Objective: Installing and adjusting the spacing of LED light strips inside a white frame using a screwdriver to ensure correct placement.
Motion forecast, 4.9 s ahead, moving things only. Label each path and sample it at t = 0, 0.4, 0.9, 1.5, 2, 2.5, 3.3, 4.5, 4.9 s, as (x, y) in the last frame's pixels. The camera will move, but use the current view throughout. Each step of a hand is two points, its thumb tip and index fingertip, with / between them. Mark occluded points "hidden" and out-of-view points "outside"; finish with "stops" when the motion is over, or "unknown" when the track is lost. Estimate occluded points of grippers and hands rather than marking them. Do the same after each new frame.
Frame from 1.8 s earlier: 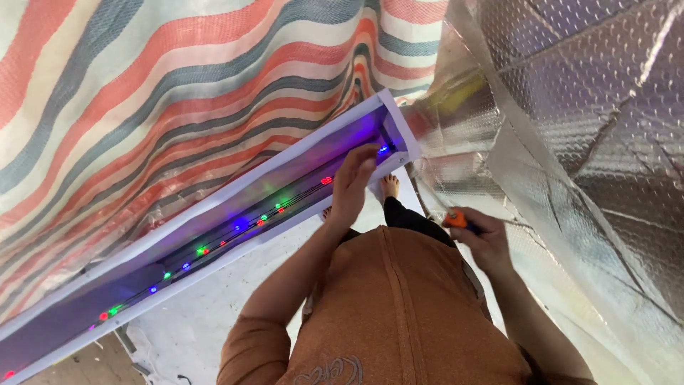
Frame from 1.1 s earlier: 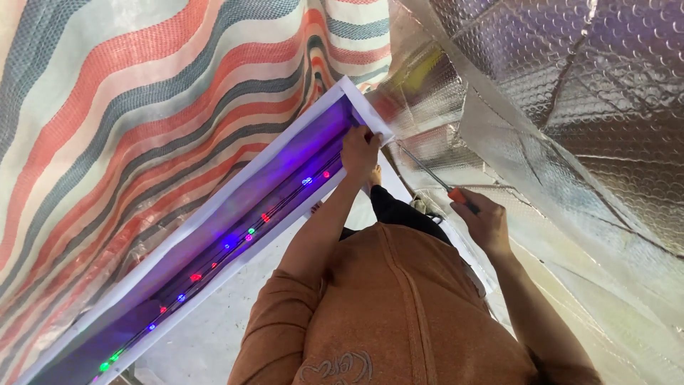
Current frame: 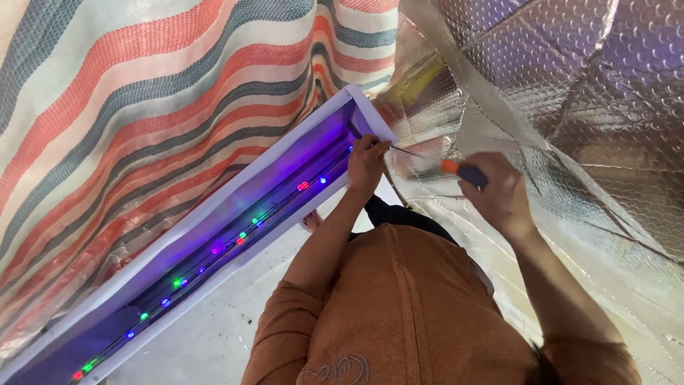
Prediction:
orange and blue screwdriver: (445, 165) (412, 143) (407, 140) (412, 130) (445, 139) (455, 130) (465, 127) (455, 133) (449, 130)
left hand: (386, 149)/(390, 145) (383, 149)/(387, 144) (382, 151)/(384, 146) (380, 150)/(382, 149) (384, 143)/(385, 137) (394, 148)/(399, 140) (400, 149)/(403, 143) (401, 151)/(405, 134) (402, 149)/(406, 141)
right hand: (458, 180)/(460, 163) (415, 151)/(416, 137) (402, 147)/(410, 130) (403, 135)/(416, 118) (449, 131)/(466, 122) (447, 130)/(464, 117) (466, 125)/(482, 111) (449, 133)/(462, 119) (441, 132)/(450, 117)

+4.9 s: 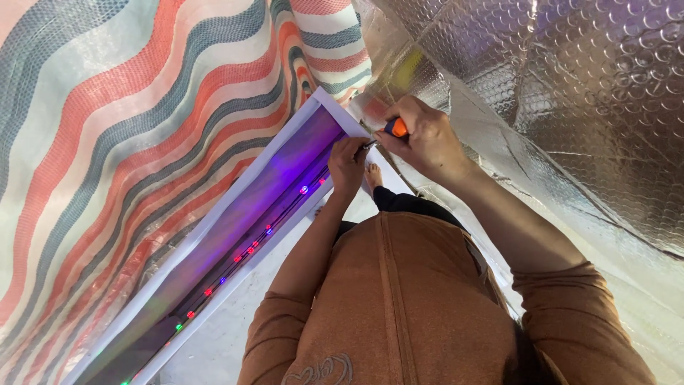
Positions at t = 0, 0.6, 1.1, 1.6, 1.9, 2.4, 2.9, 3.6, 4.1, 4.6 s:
left hand: (367, 150)/(368, 142) (366, 149)/(368, 143) (365, 146)/(366, 142) (369, 147)/(371, 140) (369, 149)/(371, 141) (369, 146)/(369, 140) (361, 147)/(360, 127) stops
right hand: (381, 134)/(386, 118) (379, 139)/(385, 118) (380, 136)/(386, 115) (381, 123)/(387, 104) (377, 125)/(383, 107) (374, 133)/(378, 115) (390, 127)/(396, 109) (383, 132)/(385, 111) (388, 135)/(392, 114) (390, 128)/(401, 109)

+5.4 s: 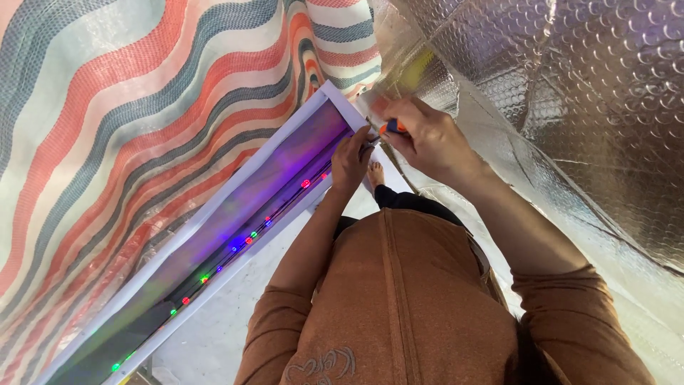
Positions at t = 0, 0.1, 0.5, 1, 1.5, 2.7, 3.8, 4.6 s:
orange and blue screwdriver: (386, 127) (387, 125) (385, 127) (382, 134) (388, 132) (410, 129) (386, 109) (379, 177)
left hand: (373, 149)/(368, 128) (373, 151)/(369, 132) (374, 155)/(371, 141) (373, 153)/(374, 142) (375, 150)/(374, 143) (350, 170)/(343, 158) (341, 227)/(341, 221) (332, 237)/(329, 224)
right hand: (386, 134)/(384, 116) (384, 132)/(385, 114) (386, 130)/(387, 109) (388, 136)/(387, 117) (396, 129)/(392, 116) (436, 114)/(438, 101) (402, 105)/(401, 87) (409, 143)/(405, 136)

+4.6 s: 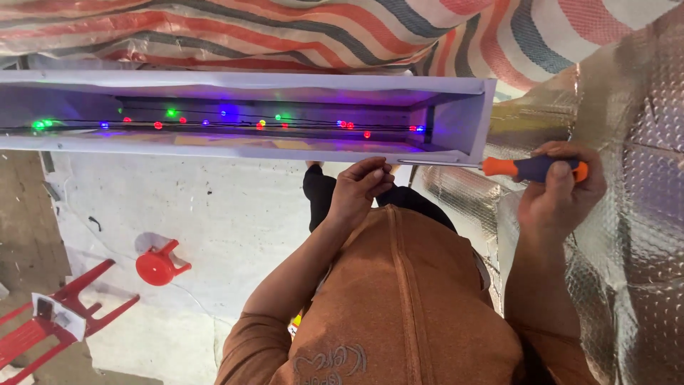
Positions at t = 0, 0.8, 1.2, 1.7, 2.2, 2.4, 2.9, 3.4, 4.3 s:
orange and blue screwdriver: (494, 167) (463, 185) (457, 191) (454, 197) (393, 187) (382, 184) (383, 188) (363, 185) hidden
left hand: (379, 173)/(383, 161) (369, 180)/(367, 156) (369, 180)/(373, 155) (363, 185)/(366, 161) (324, 171)/(321, 152) (300, 165)/(294, 139) (294, 141)/(303, 136) (331, 129)/(340, 123) (333, 109)/(337, 99)
right hand: (560, 166)/(559, 157) (525, 189)/(528, 180) (502, 202)/(511, 187) (488, 221)/(489, 195) (409, 209)/(406, 183) (394, 206)/(393, 180) (394, 212)/(397, 186) (357, 196)/(361, 174) (343, 122)/(348, 89)

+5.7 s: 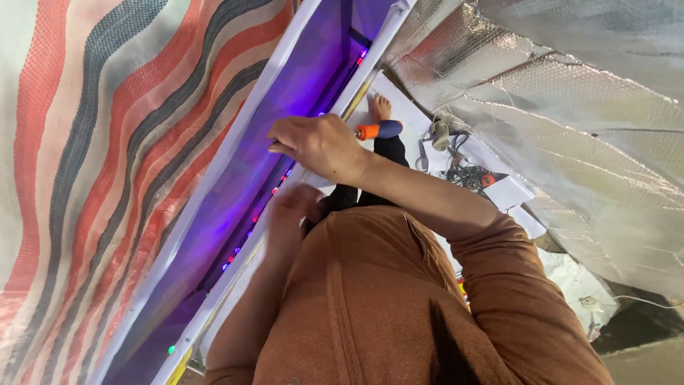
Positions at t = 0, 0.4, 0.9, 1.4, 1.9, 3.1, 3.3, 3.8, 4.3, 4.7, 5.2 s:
orange and blue screwdriver: (361, 133) (391, 127) (440, 116) (389, 178) (268, 268) (217, 309) (221, 305) (218, 309) (213, 314) (203, 318) (204, 322)
left hand: (312, 195)/(319, 191) (440, 230)/(436, 230) (130, 329)/(132, 326) (300, 310)/(287, 316) (261, 279)/(266, 264) (130, 329)/(136, 322) (129, 327)/(137, 319) (124, 325)/(133, 321) (129, 325)/(135, 322) (90, 362)/(92, 358) outside
right hand: (271, 147)/(279, 140) (306, 135)/(314, 130) (415, 123)/(415, 116) (372, 157)/(368, 163) (262, 285)/(256, 281) (225, 323)/(206, 303) (231, 319)/(210, 300) (228, 322)/(207, 303) (224, 325)/(203, 308) (210, 325)/(187, 313) (214, 329)/(188, 319)

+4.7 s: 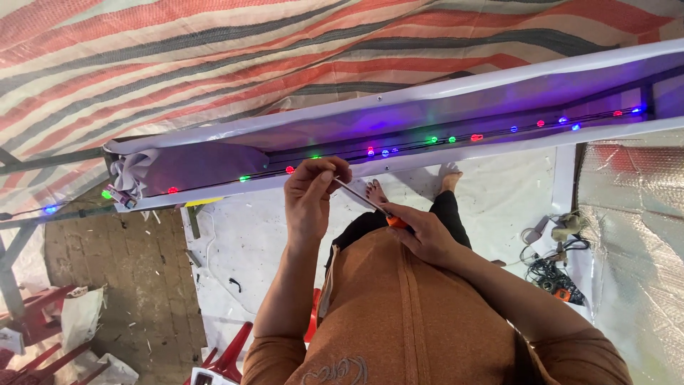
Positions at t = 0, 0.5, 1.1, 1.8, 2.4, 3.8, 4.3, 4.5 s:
orange and blue screwdriver: (391, 218) (391, 222) (402, 222) (415, 228) (450, 180) (328, 77) (330, 75) (337, 72)
left hand: (328, 172)/(331, 170) (82, 246)/(78, 248) (336, 187)/(350, 166) (345, 179)/(354, 176) (354, 183)/(355, 175) (340, 119)/(345, 101) stops
right hand: (391, 228)/(383, 202) (390, 234)/(384, 208) (402, 233)/(395, 208) (417, 243)/(415, 215) (463, 203)/(468, 188) (313, 84)/(329, 66) (340, 78)/(329, 53) (340, 77)/(340, 49)

